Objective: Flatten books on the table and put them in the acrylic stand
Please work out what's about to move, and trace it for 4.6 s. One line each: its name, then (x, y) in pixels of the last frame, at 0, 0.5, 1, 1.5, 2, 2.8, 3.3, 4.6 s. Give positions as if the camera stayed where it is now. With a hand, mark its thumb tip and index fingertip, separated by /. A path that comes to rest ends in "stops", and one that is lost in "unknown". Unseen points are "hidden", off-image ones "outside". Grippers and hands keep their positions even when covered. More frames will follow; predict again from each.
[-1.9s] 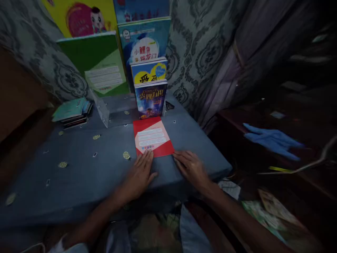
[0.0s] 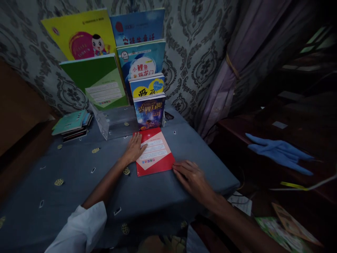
red children's picture book: (154, 151) (155, 151) (156, 151) (157, 155) (160, 186) (163, 196) (156, 192) (153, 160)
left hand: (146, 144)/(141, 135) (147, 145)/(142, 135) (148, 144)/(142, 135) (148, 148)/(143, 138) (154, 172)/(149, 156) (154, 185)/(150, 164) (142, 172)/(148, 165) (136, 161)/(136, 160)
right hand: (175, 170)/(169, 168) (148, 144)/(139, 137) (150, 137)/(148, 132) (155, 139)/(151, 133) (163, 164)/(158, 153) (183, 204)/(171, 190) (181, 190)/(169, 181) (165, 151)/(162, 146)

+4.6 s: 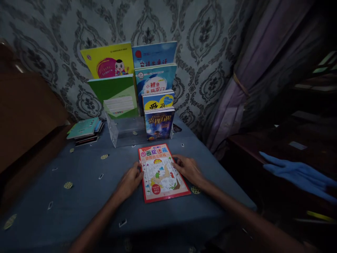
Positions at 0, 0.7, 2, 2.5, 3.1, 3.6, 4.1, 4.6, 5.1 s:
red children's picture book: (161, 171) (161, 170) (158, 163) stops
left hand: (144, 171)/(143, 170) (143, 165)/(146, 159) (141, 158)/(143, 153) (144, 153)/(143, 146) (145, 153)/(144, 146) (145, 153)/(145, 146) (151, 152)/(152, 145) (162, 149)/(165, 143) (163, 148)/(167, 143)
right hand: (173, 164)/(170, 158) (173, 160)/(169, 158) (168, 151)/(163, 150) stops

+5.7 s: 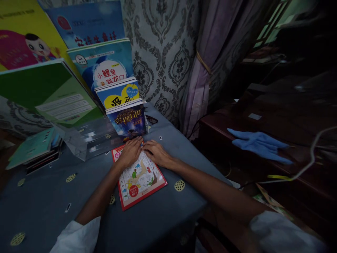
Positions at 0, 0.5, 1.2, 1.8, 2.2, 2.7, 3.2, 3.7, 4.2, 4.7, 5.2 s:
right hand: (144, 151)/(141, 152) (144, 151)/(141, 152) (144, 150)/(141, 152) (144, 150)/(140, 152) (144, 150)/(140, 152) (144, 150)/(140, 151) (144, 150)/(139, 152) (144, 150)/(139, 152) (144, 153)/(139, 152) (150, 183)/(144, 166) (155, 198)/(146, 171)

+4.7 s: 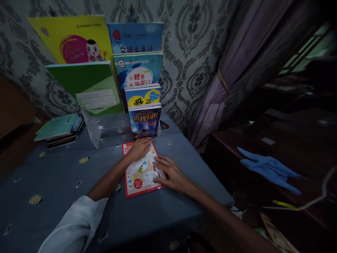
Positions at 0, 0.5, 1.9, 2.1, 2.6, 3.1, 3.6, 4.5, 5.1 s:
left hand: (149, 146)/(153, 141) (150, 146)/(153, 141) (152, 157)/(158, 151) (153, 160)/(159, 155) (154, 163)/(161, 158) (154, 164)/(161, 159) (154, 163)/(160, 158) (152, 152)/(154, 146) (155, 167)/(159, 160)
right hand: (154, 180)/(151, 163) (157, 193)/(151, 168) (159, 194)/(153, 170) (159, 193)/(153, 169) (159, 191)/(154, 169) (157, 189)/(153, 169) (157, 189)/(153, 169) (157, 189)/(153, 170) (157, 188)/(156, 160)

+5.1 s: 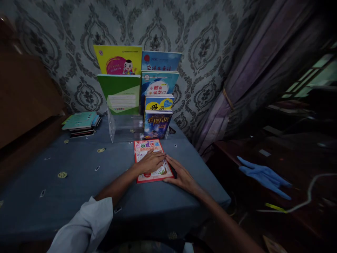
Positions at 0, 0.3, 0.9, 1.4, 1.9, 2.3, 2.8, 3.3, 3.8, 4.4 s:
left hand: (163, 163)/(167, 158) (163, 166)/(168, 163) (159, 149)/(161, 144) (164, 162)/(168, 161) (172, 186)/(177, 179) (165, 193)/(171, 179) (144, 197)/(151, 182) (145, 213)/(152, 191) (146, 208)/(152, 193) (146, 210)/(153, 191)
right hand: (164, 180)/(165, 157) (164, 180)/(164, 158) (164, 180)/(163, 159) (164, 180)/(166, 156) (165, 177)/(163, 159) (166, 184)/(162, 163) (165, 183)/(161, 164) (170, 196)/(165, 173) (154, 196)/(144, 181) (137, 161)/(132, 154)

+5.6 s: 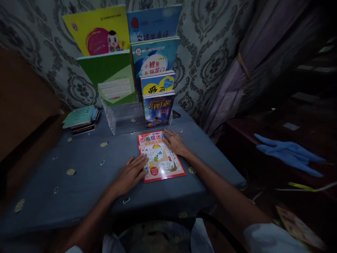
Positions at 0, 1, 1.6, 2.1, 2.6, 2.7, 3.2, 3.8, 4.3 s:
left hand: (146, 172)/(150, 159) (141, 142)/(144, 136) (143, 145)/(147, 142) (154, 143)/(157, 138) (157, 144)/(161, 137) (158, 146)/(162, 139) (164, 158)/(170, 151) (171, 186)/(182, 175) (170, 182)/(181, 175)
right hand: (162, 138)/(160, 132) (162, 138)/(160, 132) (164, 139)/(160, 134) (164, 139)/(160, 134) (166, 138)/(160, 133) (167, 137)/(160, 132) (167, 138)/(159, 133) (166, 138)/(160, 133) (153, 145)/(148, 143)

